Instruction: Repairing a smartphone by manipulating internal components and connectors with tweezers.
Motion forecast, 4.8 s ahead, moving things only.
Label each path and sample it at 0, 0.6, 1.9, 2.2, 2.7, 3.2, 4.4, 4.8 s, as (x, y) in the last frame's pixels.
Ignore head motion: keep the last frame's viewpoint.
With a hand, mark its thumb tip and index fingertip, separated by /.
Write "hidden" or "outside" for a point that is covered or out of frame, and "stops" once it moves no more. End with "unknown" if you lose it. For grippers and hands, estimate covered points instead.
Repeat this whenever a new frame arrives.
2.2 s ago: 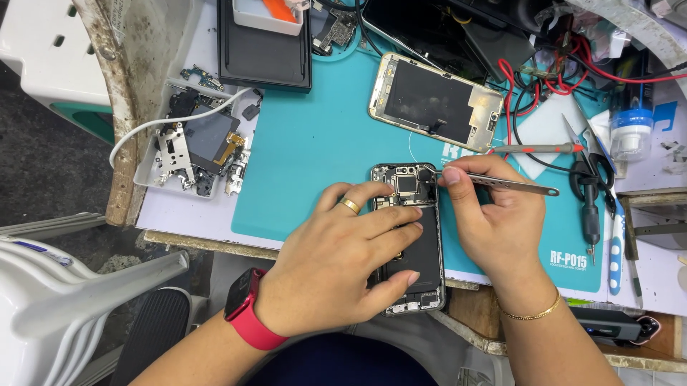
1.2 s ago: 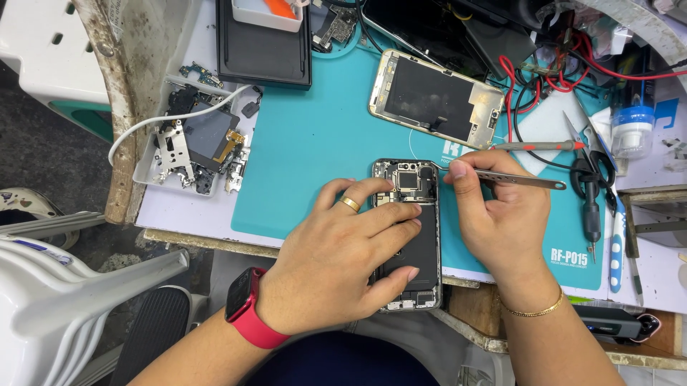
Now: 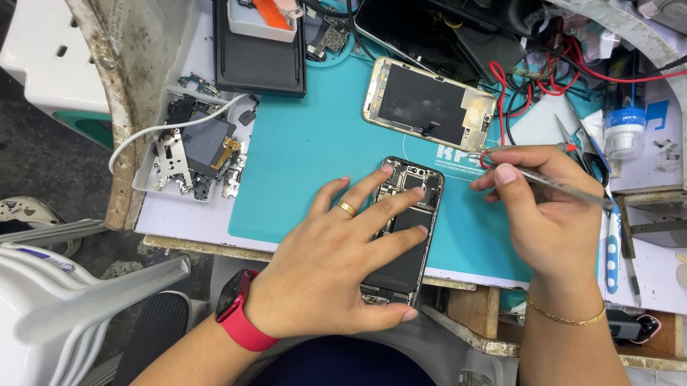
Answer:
curved metal tweezers: (547, 182) (510, 216) (485, 220) (498, 213) (503, 200) (502, 201) (503, 198) (510, 198)
left hand: (413, 317)/(423, 237) (397, 327)/(425, 228) (402, 326)/(425, 228) stops
right hand: (501, 165)/(495, 162) (474, 191)/(471, 194) (457, 199)/(457, 197) (463, 190)/(463, 193) (463, 182)/(461, 180) (462, 182)/(459, 180) (464, 179)/(460, 180) (470, 180)/(467, 181)

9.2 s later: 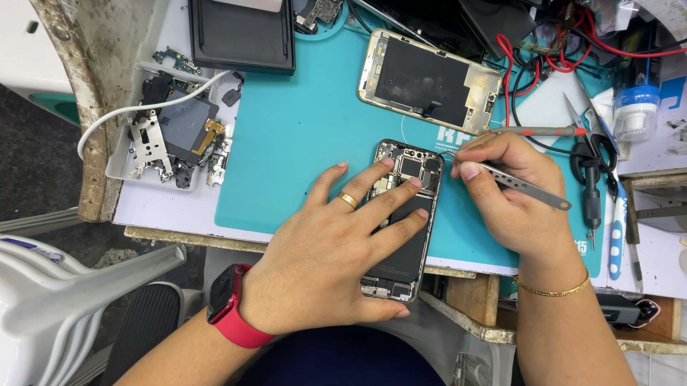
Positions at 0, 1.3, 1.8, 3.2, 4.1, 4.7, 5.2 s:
curved metal tweezers: (510, 181) (519, 184) (510, 184) (530, 181) (542, 202) (522, 155) (515, 168)
left hand: (405, 318)/(425, 214) (403, 320)/(425, 215) (403, 319)/(425, 213) (409, 323)/(425, 221) (375, 224)/(398, 227) (412, 288)/(417, 224) (412, 288)/(417, 220)
right hand: (465, 162)/(463, 162) (473, 163)/(471, 168) (465, 162)/(463, 162) (481, 167)/(480, 166) (492, 204)/(484, 180) (466, 158)/(474, 157) (460, 154)/(474, 161)

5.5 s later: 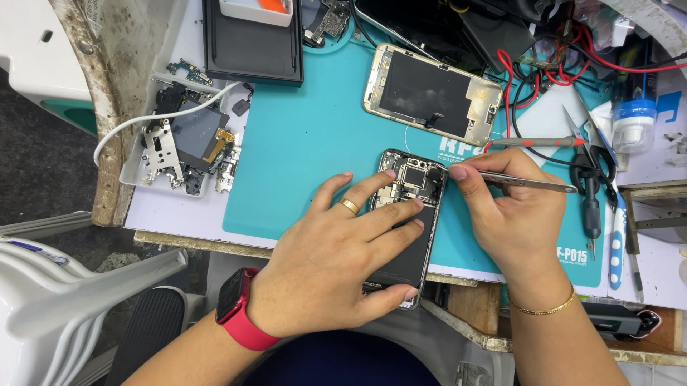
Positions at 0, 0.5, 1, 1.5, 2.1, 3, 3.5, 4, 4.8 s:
curved metal tweezers: (510, 180) (513, 174) (516, 175) (516, 176) (512, 178) (526, 171) (474, 269) (532, 188) (516, 177)
left hand: (414, 295)/(419, 227) (414, 292)/(418, 226) (414, 292)/(419, 225) (413, 292)/(419, 225) (414, 292)/(419, 227) (414, 291)/(419, 226) (392, 231)/(406, 217) (370, 218)/(392, 206) (390, 223)/(402, 202)
right hand: (458, 163)/(465, 170) (461, 163)/(464, 171) (464, 165)/(464, 175) (465, 164)/(470, 171) (460, 163)/(467, 168) (474, 154)/(472, 167) (415, 273)/(425, 242) (479, 171)/(480, 162) (468, 171)/(470, 167)

